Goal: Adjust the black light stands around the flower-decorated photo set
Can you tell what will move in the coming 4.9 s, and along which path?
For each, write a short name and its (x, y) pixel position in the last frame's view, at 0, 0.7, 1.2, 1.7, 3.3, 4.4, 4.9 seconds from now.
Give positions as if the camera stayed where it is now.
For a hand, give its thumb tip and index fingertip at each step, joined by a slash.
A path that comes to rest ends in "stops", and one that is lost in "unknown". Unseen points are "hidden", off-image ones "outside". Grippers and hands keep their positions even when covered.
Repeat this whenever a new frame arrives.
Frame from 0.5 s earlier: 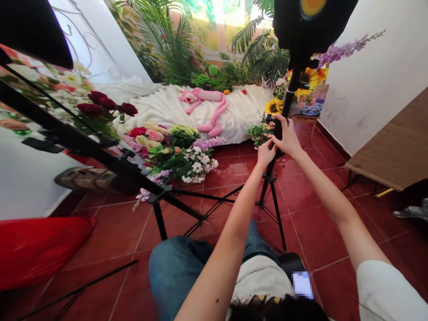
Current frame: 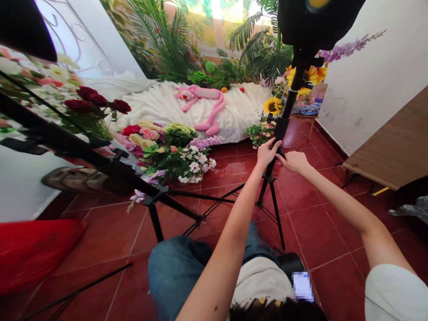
black light stand with studio lamp: (280, 133) (279, 136) (280, 138) (282, 138) (223, 169) stops
black light stand with dome reflector lamp: (104, 162) (104, 162) (104, 162) (104, 162) (24, 158) outside outside
left hand: (280, 142)/(278, 138) (281, 141)/(279, 138) (281, 141)/(280, 137) (282, 141)/(280, 137) (80, 158)/(101, 156) (100, 160)/(100, 160) (101, 161)/(99, 161)

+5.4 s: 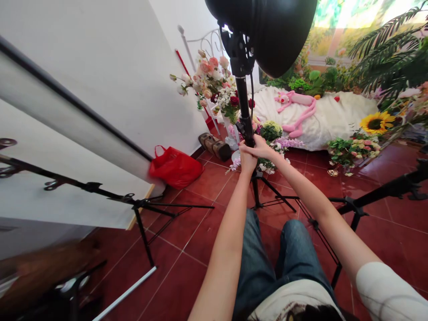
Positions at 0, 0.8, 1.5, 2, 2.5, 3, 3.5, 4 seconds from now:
left hand: (256, 146)/(251, 140) (253, 137)/(248, 134) stops
right hand: (240, 147)/(246, 142) (229, 102)/(235, 113) (256, 137)/(256, 138) unknown

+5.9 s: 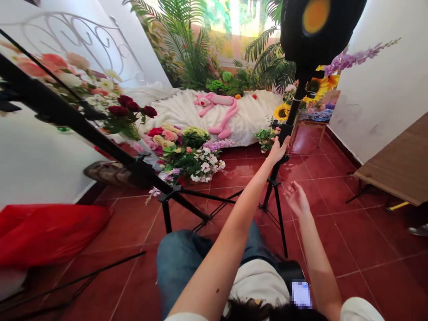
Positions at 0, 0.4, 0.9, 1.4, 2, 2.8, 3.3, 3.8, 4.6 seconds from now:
left hand: (287, 135)/(286, 143) (286, 132)/(287, 145) (287, 132)/(287, 144) (288, 132)/(287, 144) (291, 148)/(287, 140) (292, 142)/(287, 146) stops
right hand: (293, 182)/(292, 184) (287, 154)/(287, 160) (286, 156)/(288, 161) (285, 161)/(288, 164) (274, 134)/(283, 125) (281, 99)/(288, 100) (284, 165)/(289, 165) (288, 153)/(285, 166) (280, 157)/(287, 162)

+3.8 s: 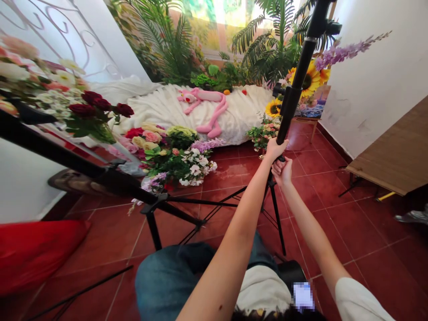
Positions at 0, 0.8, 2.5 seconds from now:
black light stand with studio lamp: (282, 136) (282, 135) (238, 176)
left hand: (288, 140)/(283, 146) (289, 141)/(283, 146) (76, 157)/(70, 161)
right hand: (284, 153)/(282, 167) (276, 157)/(284, 162) (276, 151)/(286, 163)

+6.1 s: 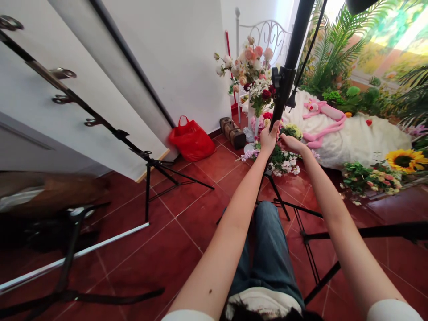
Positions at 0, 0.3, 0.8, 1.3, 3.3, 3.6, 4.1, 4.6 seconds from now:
black light stand with dome reflector lamp: (275, 121) (275, 121) (275, 121) (275, 119) (272, 135) stops

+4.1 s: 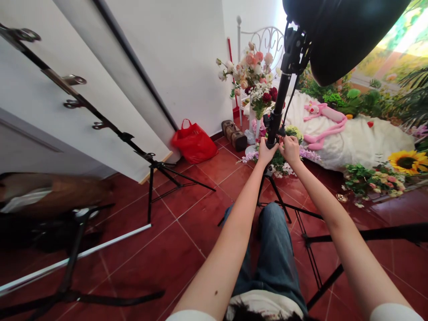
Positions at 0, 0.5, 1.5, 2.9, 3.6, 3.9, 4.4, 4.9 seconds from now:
black light stand with studio lamp: (391, 233) (391, 233) (391, 233) outside outside outside outside outside
left hand: (278, 144)/(268, 142) (279, 144)/(269, 142) (278, 165)/(268, 157) outside outside outside outside outside
right hand: (280, 144)/(278, 140) (281, 141)/(280, 139) (372, 267)/(374, 269) outside outside outside outside outside

